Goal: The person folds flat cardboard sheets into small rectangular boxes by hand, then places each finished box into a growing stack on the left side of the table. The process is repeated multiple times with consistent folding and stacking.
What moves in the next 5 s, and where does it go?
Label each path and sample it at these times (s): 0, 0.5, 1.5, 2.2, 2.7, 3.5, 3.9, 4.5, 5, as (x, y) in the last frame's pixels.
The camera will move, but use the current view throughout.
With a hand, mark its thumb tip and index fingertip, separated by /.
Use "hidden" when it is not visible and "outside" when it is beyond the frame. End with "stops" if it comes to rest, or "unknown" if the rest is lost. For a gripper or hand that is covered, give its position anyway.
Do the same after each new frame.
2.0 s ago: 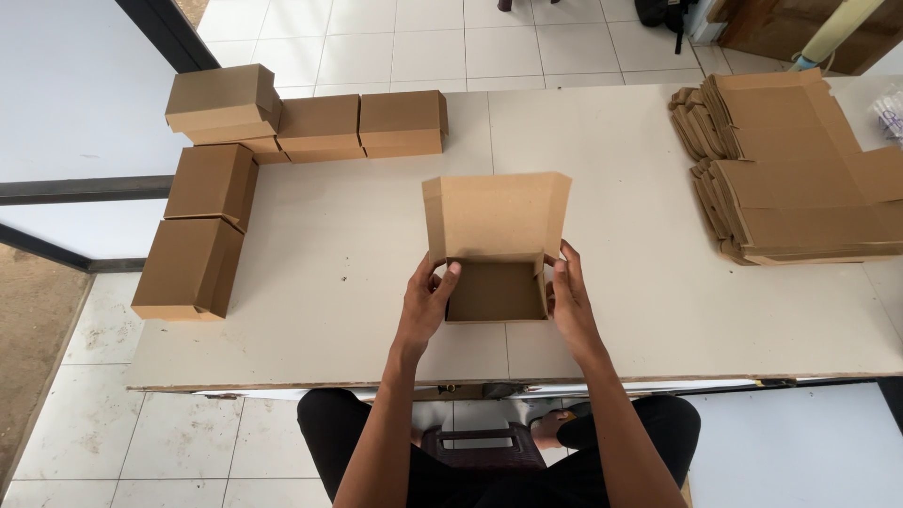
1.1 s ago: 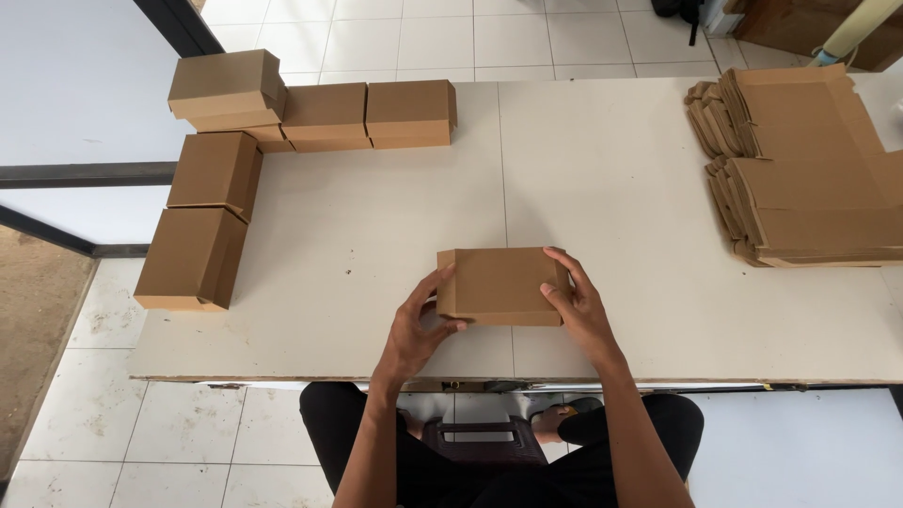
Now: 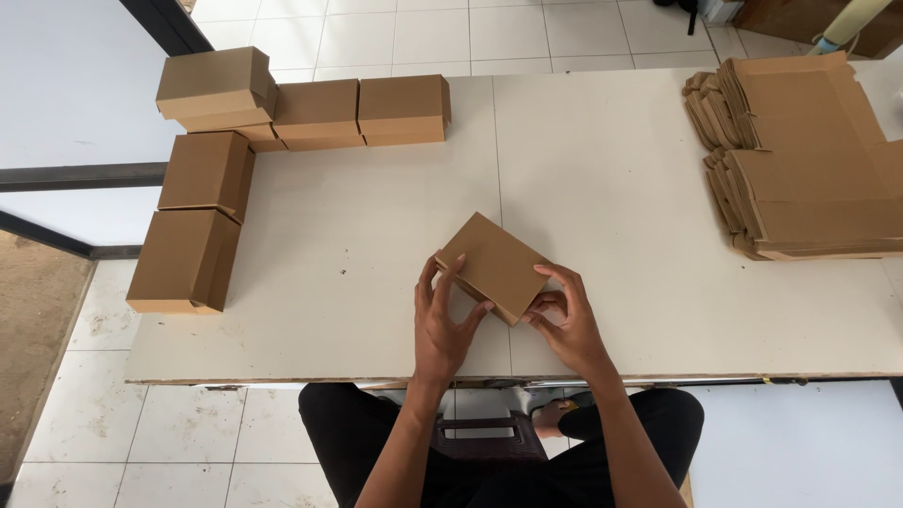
brown cardboard box: (492, 268) (509, 292) (508, 281) (506, 283) (507, 282) (509, 279) (499, 284) (326, 85) (303, 82)
left hand: (492, 305)/(463, 257) (462, 325)/(480, 302) (469, 308)/(484, 275) (470, 281)/(480, 276) (509, 311)/(496, 265) (511, 318)/(504, 266) (440, 330)/(416, 276) (420, 322)/(401, 300) (416, 319)/(403, 302)
right hand: (522, 314)/(537, 269) (534, 329)/(540, 266) (540, 313)/(533, 287) (548, 286)/(533, 282) (533, 279)/(525, 251) (515, 319)/(517, 263) (508, 318)/(514, 264) (329, 111)/(331, 56) (302, 113)/(317, 24)

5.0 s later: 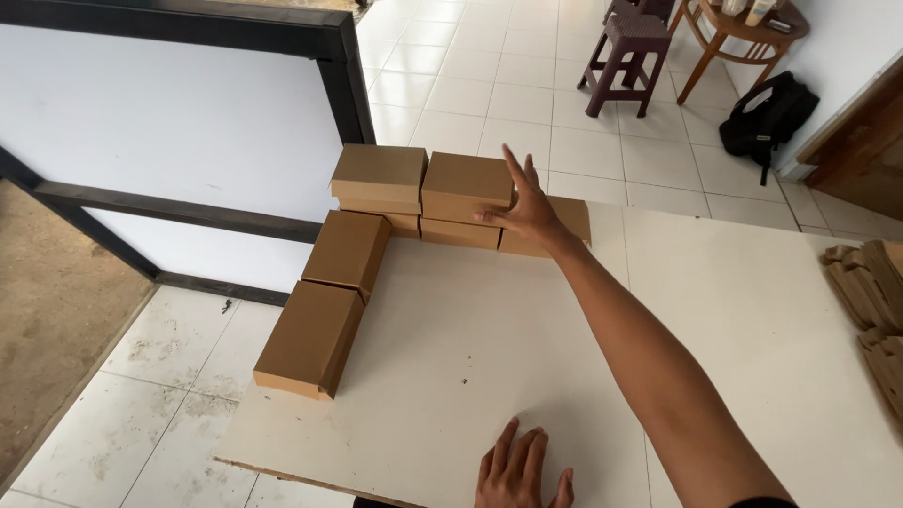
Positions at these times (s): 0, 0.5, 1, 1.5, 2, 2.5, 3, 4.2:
foldable cardboard box blank: (893, 289) (893, 289) outside outside (838, 473) (790, 492) (743, 459) (770, 482)
left hand: (568, 467)/(545, 439) (563, 466)/(552, 436) (561, 463)/(564, 446) (561, 465)/(566, 451) (561, 466)/(568, 453) (601, 484)/(592, 444) outside/(646, 444) (627, 505)/(654, 470)
right hand: (473, 220)/(505, 146) (875, 388)/outside outside outside (725, 507)/(731, 457) (759, 507)/(788, 480) (652, 495)/(663, 444) outside

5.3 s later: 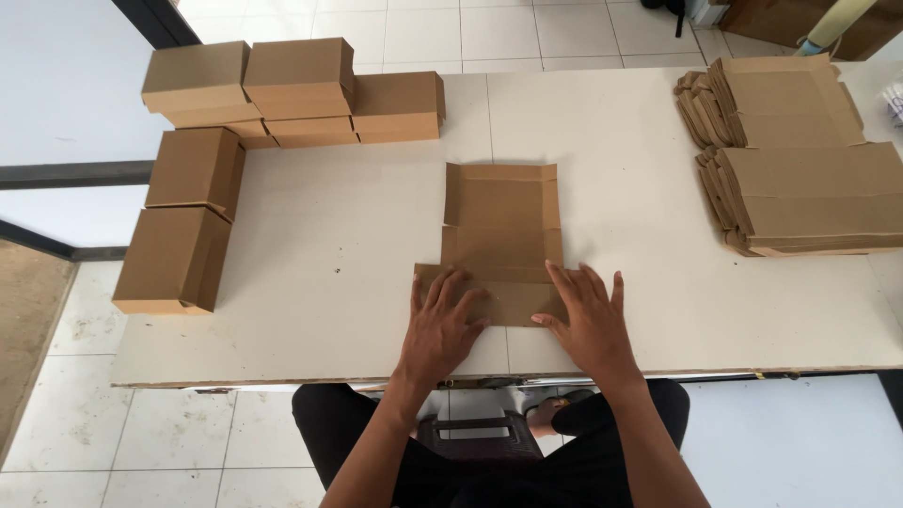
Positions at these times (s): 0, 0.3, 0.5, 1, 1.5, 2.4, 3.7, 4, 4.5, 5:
left hand: (489, 320)/(487, 294) (459, 328)/(479, 317) (479, 354)/(471, 343) (462, 269)/(456, 239) (503, 292)/(510, 274) (471, 234)/(462, 192) (465, 194)/(442, 170) (466, 188)/(465, 153) (498, 202)/(494, 165) (491, 197)/(490, 162)
right hand: (532, 317)/(545, 264) (547, 334)/(550, 332) (534, 363)/(544, 343) (518, 266)/(531, 242) (503, 281)/(509, 278) (520, 228)/(519, 209) (525, 183)/(542, 168) (524, 182)/(538, 152) (507, 195)/(501, 164) (505, 191)/(504, 156)

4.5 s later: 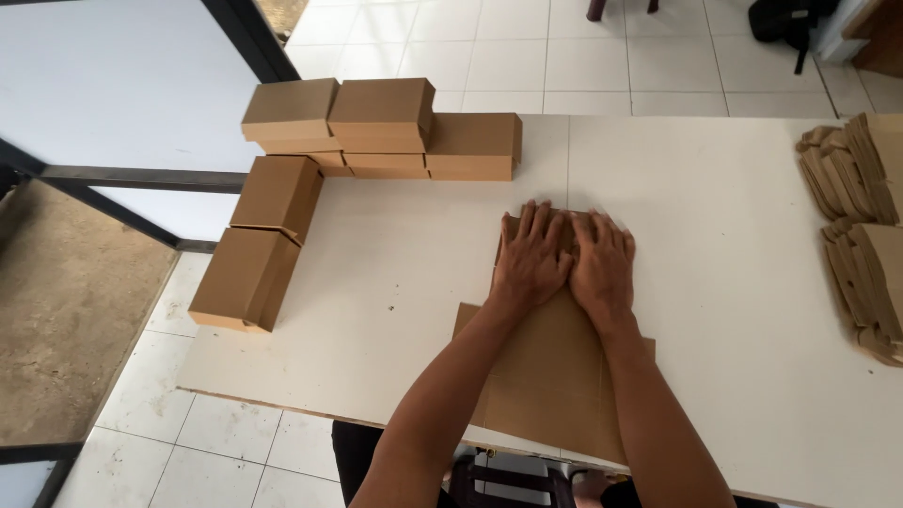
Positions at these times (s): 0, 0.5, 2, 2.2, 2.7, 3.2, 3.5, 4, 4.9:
foldable cardboard box blank: (557, 325) (559, 323) (554, 324) (558, 327) (550, 342) (540, 351) (534, 349) (534, 350) (540, 356)
left hand: (562, 256)/(562, 215) (556, 249)/(559, 211) (556, 254)/(542, 221) (553, 254)/(539, 222) (468, 353)/(452, 323) (492, 375)/(468, 330) (477, 380)/(484, 325) (478, 363)/(490, 319) (508, 384)/(493, 325)
right hand: (573, 248)/(571, 214) (572, 244)/(576, 206) (575, 245)/(588, 220) (573, 243)/(593, 221) (645, 369)/(669, 361) (602, 378)/(614, 354) (591, 388)/(597, 348) (587, 382)/(595, 334) (591, 368)/(610, 327)

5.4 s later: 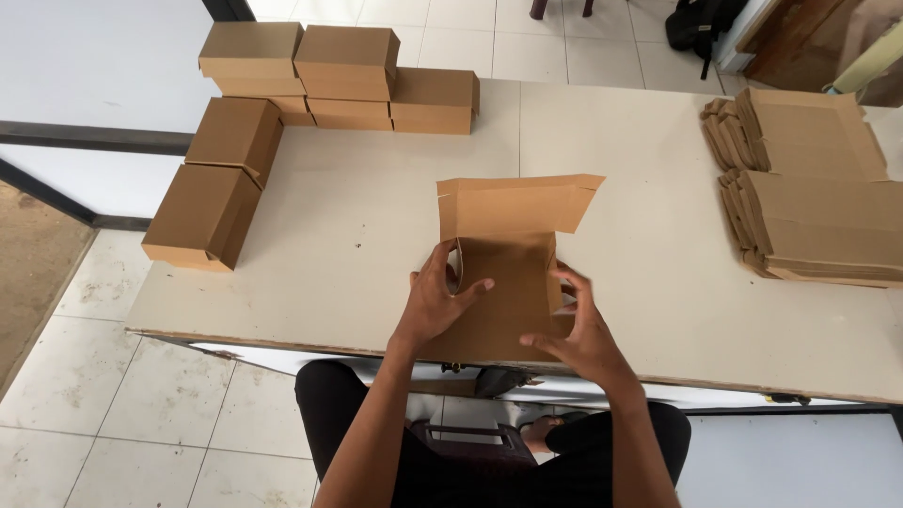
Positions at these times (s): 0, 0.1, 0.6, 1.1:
right hand: (516, 343)/(554, 275) (511, 380)/(526, 293) (531, 348)/(528, 280) (551, 297)/(569, 279)

